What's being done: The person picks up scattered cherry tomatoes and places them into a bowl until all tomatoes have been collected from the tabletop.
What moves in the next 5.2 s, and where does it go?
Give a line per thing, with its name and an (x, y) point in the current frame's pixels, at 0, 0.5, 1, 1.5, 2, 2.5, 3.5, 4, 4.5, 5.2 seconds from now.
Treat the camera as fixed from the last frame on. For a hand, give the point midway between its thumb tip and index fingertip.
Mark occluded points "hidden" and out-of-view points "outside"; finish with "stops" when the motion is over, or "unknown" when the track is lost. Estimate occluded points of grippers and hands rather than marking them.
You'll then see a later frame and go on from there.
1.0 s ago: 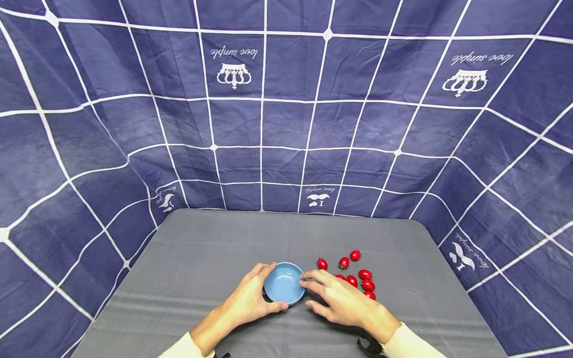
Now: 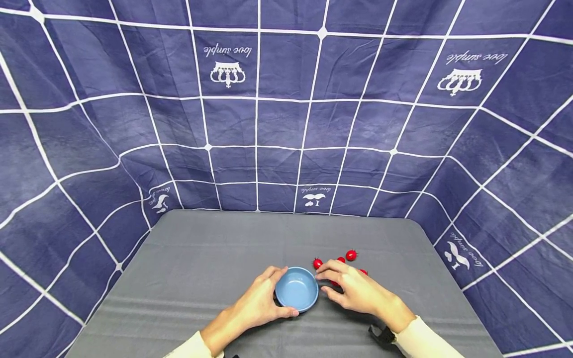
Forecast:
red cherry tomato: (318, 264) (318, 264) (318, 264) (318, 265) (318, 263) (314, 261) (298, 286) stops
right hand: (317, 289) (316, 271) (313, 268) (313, 270) (314, 268) (309, 266) (295, 280) (301, 278) (316, 268) (341, 254)

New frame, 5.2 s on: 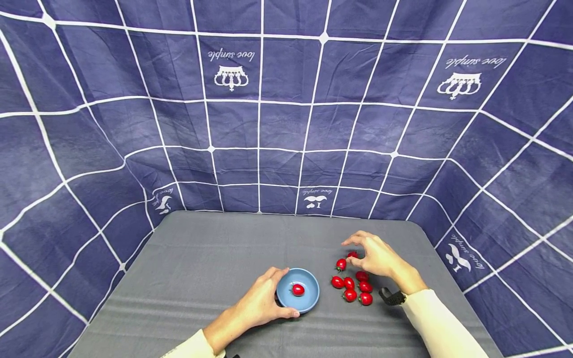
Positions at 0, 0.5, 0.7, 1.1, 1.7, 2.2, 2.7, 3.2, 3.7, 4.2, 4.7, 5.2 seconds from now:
red cherry tomato: (353, 256) (353, 256) (353, 256) (352, 258) (352, 256) (350, 252) (342, 251) (334, 257) (324, 262) (319, 266) (314, 271) (311, 276)
right hand: (342, 255) (347, 261) (347, 264) (348, 264) (348, 261) (347, 257) (339, 257) (330, 263) (320, 269) (313, 273) (309, 279) (306, 283)

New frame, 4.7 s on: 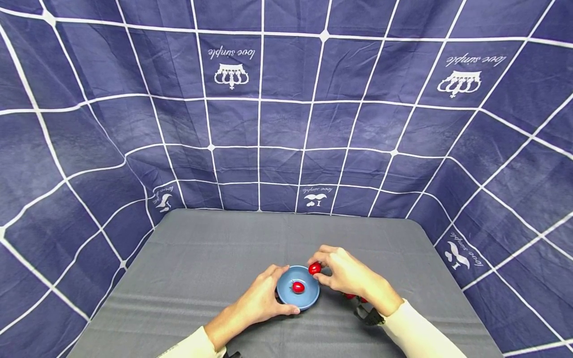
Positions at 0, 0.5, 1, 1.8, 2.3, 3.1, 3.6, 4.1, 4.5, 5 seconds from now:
red cherry tomato: (314, 268) (312, 273) (306, 283) (300, 293) stops
right hand: (309, 276) (306, 281) (304, 283) (307, 281) (313, 276) (330, 268) (336, 265) stops

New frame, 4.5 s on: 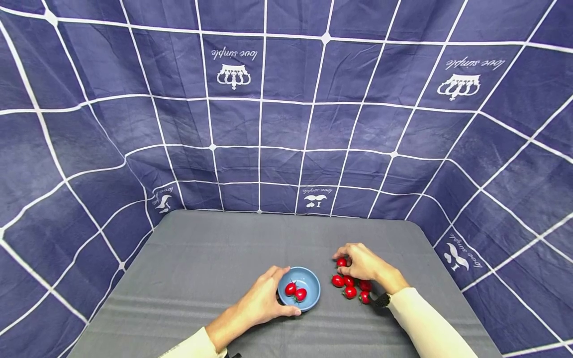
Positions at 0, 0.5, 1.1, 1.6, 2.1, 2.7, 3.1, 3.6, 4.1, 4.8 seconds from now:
red cherry tomato: (341, 263) (339, 259) (334, 257) (321, 261) (307, 271) (301, 282) stops
right hand: (334, 269) (334, 266) (329, 262) (315, 268) (302, 278) (309, 273) (322, 273) (329, 278) (331, 281) (331, 282)

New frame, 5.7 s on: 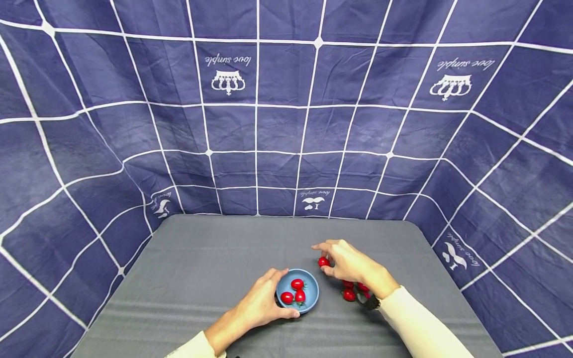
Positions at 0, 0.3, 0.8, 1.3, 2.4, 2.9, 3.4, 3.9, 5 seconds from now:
red cherry tomato: (323, 263) (312, 266) (297, 278) (291, 289) stops
red cherry tomato: (349, 294) (349, 294) (349, 294) (349, 294) (349, 294) (349, 294) (349, 294) (347, 292) (339, 286)
right hand: (316, 261) (303, 268) (290, 284) (286, 285) (314, 277) (335, 289) (339, 297) (339, 302) (335, 291)

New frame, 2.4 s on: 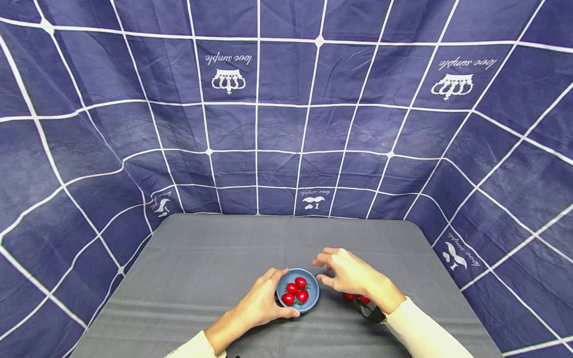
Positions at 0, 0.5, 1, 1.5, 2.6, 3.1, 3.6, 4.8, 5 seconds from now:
red cherry tomato: (350, 296) (350, 296) (350, 296) (348, 292) (339, 285) (328, 280) (315, 284) (308, 299) (308, 299)
right hand: (314, 277) (335, 289) (339, 297) (339, 302) (335, 291) (325, 286) (310, 292) stops

